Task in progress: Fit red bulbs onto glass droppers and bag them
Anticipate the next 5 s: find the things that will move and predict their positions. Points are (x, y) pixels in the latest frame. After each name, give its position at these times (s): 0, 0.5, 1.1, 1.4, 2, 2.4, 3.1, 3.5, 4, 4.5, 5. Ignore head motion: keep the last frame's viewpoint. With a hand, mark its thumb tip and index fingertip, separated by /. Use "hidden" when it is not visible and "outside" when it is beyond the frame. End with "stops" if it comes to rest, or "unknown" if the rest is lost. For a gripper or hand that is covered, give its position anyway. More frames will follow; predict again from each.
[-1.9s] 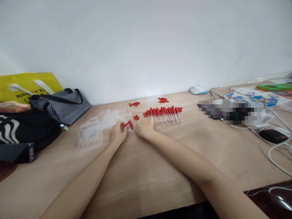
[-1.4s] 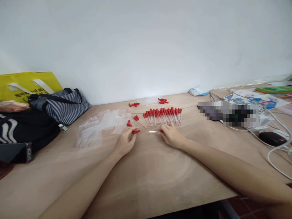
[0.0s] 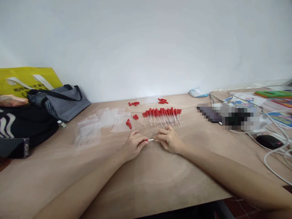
red rubber bulb: (146, 141) (144, 142) (142, 137) (145, 116) (140, 114) stops
clear glass dropper tube: (152, 140) (151, 141) (150, 139) (149, 124) (142, 120) stops
red rubber bulb: (130, 125) (130, 125) (130, 125) (130, 125) (130, 127) (128, 128) (143, 139) (143, 137) (143, 136) (145, 140) (143, 141)
clear glass dropper tube: hidden hidden hidden (134, 127) (134, 127) (134, 127) (155, 136) (153, 137) (152, 136) (152, 139) (151, 140)
left hand: (147, 141)/(148, 144) (148, 143)/(148, 145) (143, 137)/(144, 135) (128, 128)/(128, 123) (129, 128)/(130, 125) (129, 128)/(129, 128) (144, 140)/(146, 138) (145, 139)/(146, 135) (144, 138)/(147, 137) (147, 140)/(148, 142) (147, 142)/(148, 144)
right hand: (156, 139)/(154, 140) (154, 141)/(152, 143) (155, 140)/(152, 139) (151, 125)/(150, 123) (142, 119)/(142, 120) (134, 124)/(137, 125) (160, 136)/(162, 135) (156, 137)/(159, 136) (155, 135)/(158, 136) (154, 138)/(157, 139) (152, 139)/(155, 140)

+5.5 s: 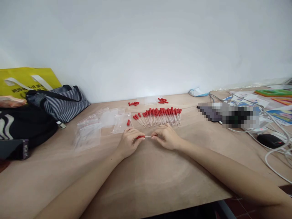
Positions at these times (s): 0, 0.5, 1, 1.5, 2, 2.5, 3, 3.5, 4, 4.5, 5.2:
red rubber bulb: (141, 137) (146, 113) (141, 114) stops
clear glass dropper tube: (149, 137) (148, 118) hidden hidden hidden hidden hidden hidden hidden hidden hidden
red rubber bulb: (128, 123) (128, 123) (127, 122) (127, 127) (147, 139) (145, 139) (144, 135) (145, 137) (146, 142) (145, 140) (140, 138)
clear glass dropper tube: (132, 125) (132, 125) (132, 125) (135, 125) (156, 135) (152, 136) (153, 133) (151, 136) (152, 139) (151, 140) (149, 137)
left hand: (145, 138)/(145, 138) (130, 128)/(130, 123) (128, 127)/(128, 125) (130, 128)/(127, 130) (146, 141)/(145, 142) (147, 139)/(150, 137) (145, 136)/(147, 135) (146, 138)/(148, 139) (147, 141)/(149, 143) (147, 141)/(148, 143) (141, 137)/(141, 133)
right hand: (152, 138)/(153, 139) (147, 119)/(146, 118) (135, 121)/(138, 121) (140, 127)/(142, 128) (161, 136)/(164, 134) (156, 135)/(158, 135) (156, 133)/(157, 134) (154, 136)/(156, 137) (155, 137)/(157, 138) (153, 138)/(156, 140) (155, 136)/(153, 136)

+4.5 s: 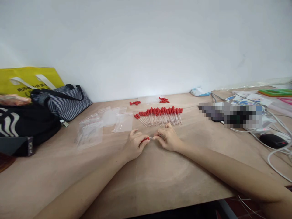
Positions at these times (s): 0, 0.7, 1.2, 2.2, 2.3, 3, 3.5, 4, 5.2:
red rubber bulb: (146, 139) (141, 136) (157, 110) hidden hidden hidden hidden hidden hidden
clear glass dropper tube: (152, 138) (150, 135) (159, 117) hidden hidden hidden hidden hidden hidden
clear zip bag: (123, 123) (123, 123) (123, 123) (127, 132) (130, 132) (150, 137) (152, 140) (153, 138) (153, 137)
left hand: (148, 140)/(149, 142) (142, 135)/(142, 131) (133, 132)/(128, 127) (117, 129)/(116, 126) (119, 129)/(118, 126) (135, 134)/(133, 139) (137, 132)/(136, 137) (140, 134)/(139, 139) (135, 114)/(135, 116)
right hand: (154, 137)/(157, 139) (156, 135)/(154, 135) (160, 115)/(160, 114) (134, 146)/(132, 143) (138, 146)/(136, 145) (165, 146)/(164, 144) (163, 151)/(157, 133) (161, 146)/(157, 132) (159, 145)/(155, 130)

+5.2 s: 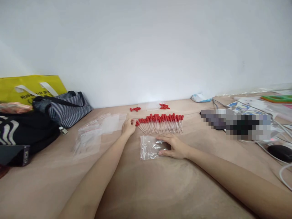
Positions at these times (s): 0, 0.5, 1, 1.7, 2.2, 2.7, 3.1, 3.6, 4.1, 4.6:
glass dropper with red bulb: (135, 123) (128, 136) (130, 140) (149, 148) (150, 145) (149, 142) stops
glass dropper with red bulb: (140, 125) (140, 125) (140, 125) (140, 125) (140, 125) (140, 125) (140, 125) (140, 125) (137, 128) (120, 145)
left hand: (136, 121)/(136, 123) (122, 128)/(119, 131) (124, 135)/(120, 136) (144, 151)/(143, 144) (142, 149)/(138, 146) (140, 141)/(136, 142) (133, 129)/(134, 126) (137, 125)/(140, 124) (132, 127)/(134, 128) (113, 147)/(117, 146)
right hand: (160, 156)/(156, 139) (160, 156)/(156, 139) (160, 156)/(156, 139) (158, 159)/(152, 142) (167, 156)/(161, 139) stops

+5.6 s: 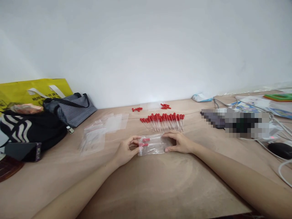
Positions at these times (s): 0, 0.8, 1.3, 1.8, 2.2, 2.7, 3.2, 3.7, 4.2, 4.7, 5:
red rubber bulb: (141, 120) (141, 120) (141, 120) (143, 121) (119, 125) (121, 136) (134, 147) (146, 148) (147, 146) stops
clear glass dropper tube: hidden hidden hidden hidden (127, 131) (131, 142) (144, 146) (156, 145) (157, 142) stops
red rubber bulb: (144, 120) (144, 120) (144, 120) (144, 120) (144, 120) (144, 120) (144, 120) (144, 120) (144, 120) (145, 121) (126, 122)
left hand: (142, 148)/(141, 139) (147, 144)/(142, 136) (138, 132)/(137, 130) (142, 119)/(141, 120) (119, 122)/(119, 121) (121, 134)/(119, 134) (133, 147)/(129, 146) (142, 150)/(140, 147) (138, 138)/(137, 138) (146, 119)/(143, 121) (127, 118)/(126, 119)

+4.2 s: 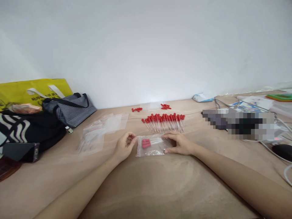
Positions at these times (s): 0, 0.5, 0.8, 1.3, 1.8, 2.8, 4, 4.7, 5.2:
red rubber bulb: (143, 121) (145, 121) (125, 122) (120, 138) (137, 152) (143, 147) stops
clear glass dropper tube: hidden hidden (133, 128) (130, 143) (148, 151) (154, 148) (155, 146) stops
glass dropper with red bulb: (148, 124) (148, 124) (148, 124) (148, 124) (148, 124) (148, 124) (148, 124) (119, 139) (138, 151)
left hand: (138, 139)/(136, 139) (145, 119)/(143, 121) (126, 118)/(125, 119) (120, 136)/(118, 135) (138, 156)/(137, 152) (141, 150)/(137, 147) (148, 120)/(146, 122) (114, 132)/(110, 131) (130, 152)/(127, 150)

